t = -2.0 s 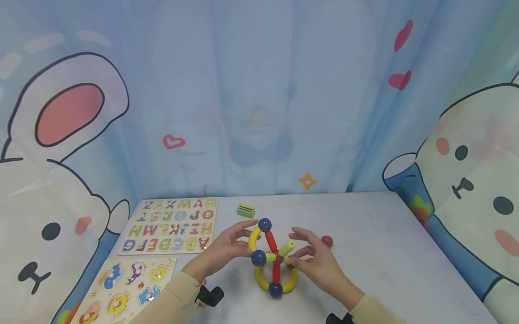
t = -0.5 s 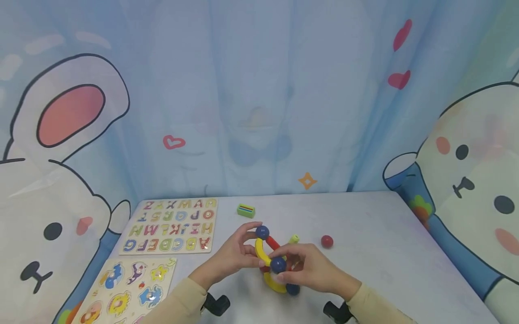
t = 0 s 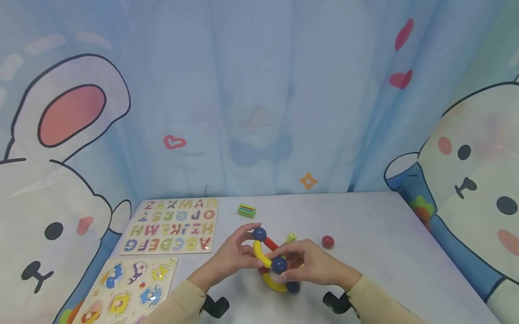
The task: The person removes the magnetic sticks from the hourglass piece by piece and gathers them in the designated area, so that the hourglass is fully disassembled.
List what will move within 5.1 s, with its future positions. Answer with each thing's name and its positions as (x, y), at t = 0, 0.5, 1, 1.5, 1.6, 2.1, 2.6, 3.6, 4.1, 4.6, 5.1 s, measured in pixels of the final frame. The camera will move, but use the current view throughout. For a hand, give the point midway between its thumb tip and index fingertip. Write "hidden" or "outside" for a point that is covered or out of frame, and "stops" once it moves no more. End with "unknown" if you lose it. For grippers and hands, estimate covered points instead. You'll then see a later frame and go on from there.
blue magnetic ball: (279, 265) (282, 265) (282, 265) (282, 265) (283, 264) (283, 264) (284, 263) (287, 260) (327, 237) (341, 243) (339, 242)
left hand: (276, 239) (284, 242) (286, 251) (284, 253) (285, 251) (285, 248) stops
right hand: (287, 263) (289, 264) (288, 264) (289, 264) (289, 263) (289, 262) (290, 260) (291, 258) (332, 235) (352, 241) (350, 240)

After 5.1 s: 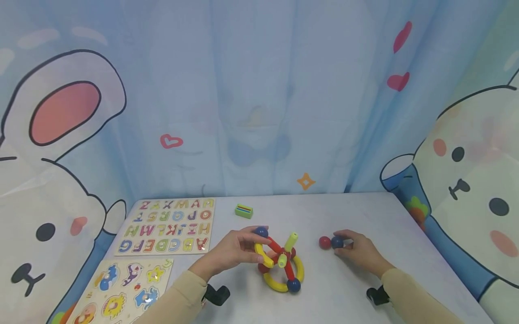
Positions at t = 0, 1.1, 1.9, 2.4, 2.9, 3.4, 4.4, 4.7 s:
right hand: (347, 241) (348, 239) (348, 238) (349, 238) (353, 236) (304, 227) (275, 227) (276, 228)

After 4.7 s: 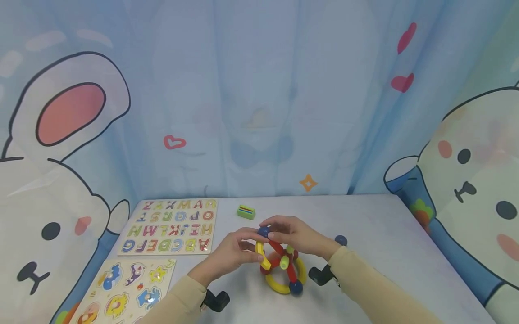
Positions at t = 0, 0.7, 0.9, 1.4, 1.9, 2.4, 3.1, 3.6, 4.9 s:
yellow curved magnetic stick: (263, 257) (262, 256) (258, 256) (223, 276) (213, 287) (214, 289) (211, 296) hidden hidden
blue magnetic ball: (264, 232) (265, 232) (266, 232) (266, 232) (266, 232) (267, 232) (267, 232) (268, 232) (279, 214)
left hand: (280, 246) (279, 244) (276, 244) (244, 263) (235, 274) (235, 276) (264, 258) (294, 242) (296, 245)
right hand: (278, 229) (279, 228) (279, 228) (280, 228) (280, 228) (280, 227) (280, 227) (283, 227) (293, 210)

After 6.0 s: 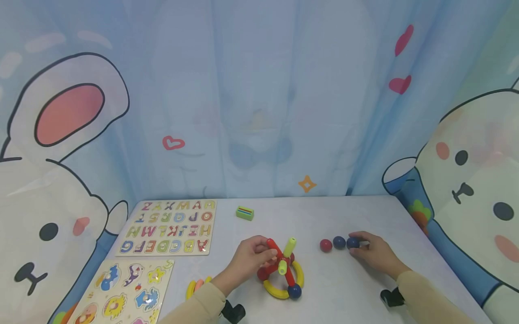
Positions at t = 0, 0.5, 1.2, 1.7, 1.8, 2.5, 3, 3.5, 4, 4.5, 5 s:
magnetic stick hourglass structure: (282, 273) (282, 272) (282, 273) (278, 273) (276, 272) (268, 270) stops
light green magnetic stick: (282, 266) (282, 266) (282, 267) (279, 266) (278, 266) (270, 262) (275, 260) (276, 256) (286, 254) (322, 258) (335, 269)
light green magnetic stick: (289, 248) (289, 248) (288, 247) (284, 247) (283, 246) (272, 240) stops
red magnetic stick: (274, 248) (274, 247) (274, 247) (268, 247) (268, 247) (258, 244) (258, 244) (258, 244) (256, 244) stops
left hand: (290, 247) (289, 247) (293, 250) (289, 251) (288, 251) (279, 246) (284, 248) (283, 248) (281, 247) stops
right hand: (361, 240) (360, 240) (365, 243) (367, 236) (354, 237) (283, 259) (286, 257) (287, 254) (297, 246) (332, 255) (344, 266)

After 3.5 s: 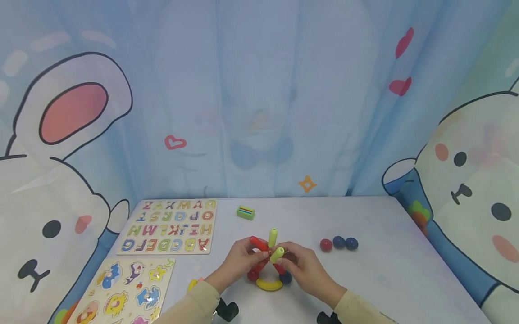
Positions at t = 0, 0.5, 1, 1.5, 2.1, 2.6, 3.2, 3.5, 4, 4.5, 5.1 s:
light green magnetic stick: (277, 255) (287, 252) (322, 258) (335, 268) (331, 270) stops
light green magnetic stick: (272, 238) (272, 238) (272, 238) (272, 238) (272, 238) (272, 238) (271, 241) (271, 242) (293, 239) (348, 263) (339, 270)
right hand: (288, 253) (298, 245) (332, 254) (344, 266) (341, 267) (332, 252) (282, 241) (282, 241) (302, 234) (354, 259) (347, 267)

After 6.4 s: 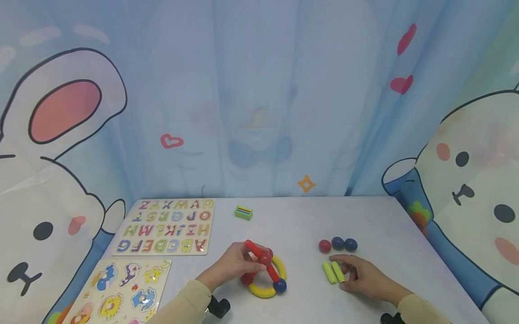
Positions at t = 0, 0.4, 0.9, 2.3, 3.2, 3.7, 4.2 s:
red magnetic stick: (254, 248) (252, 249) (250, 250) (255, 253) (318, 238) (346, 272) (346, 273)
right hand: (346, 269) (347, 270) (349, 269) (267, 253) (327, 236) (355, 270) (354, 270)

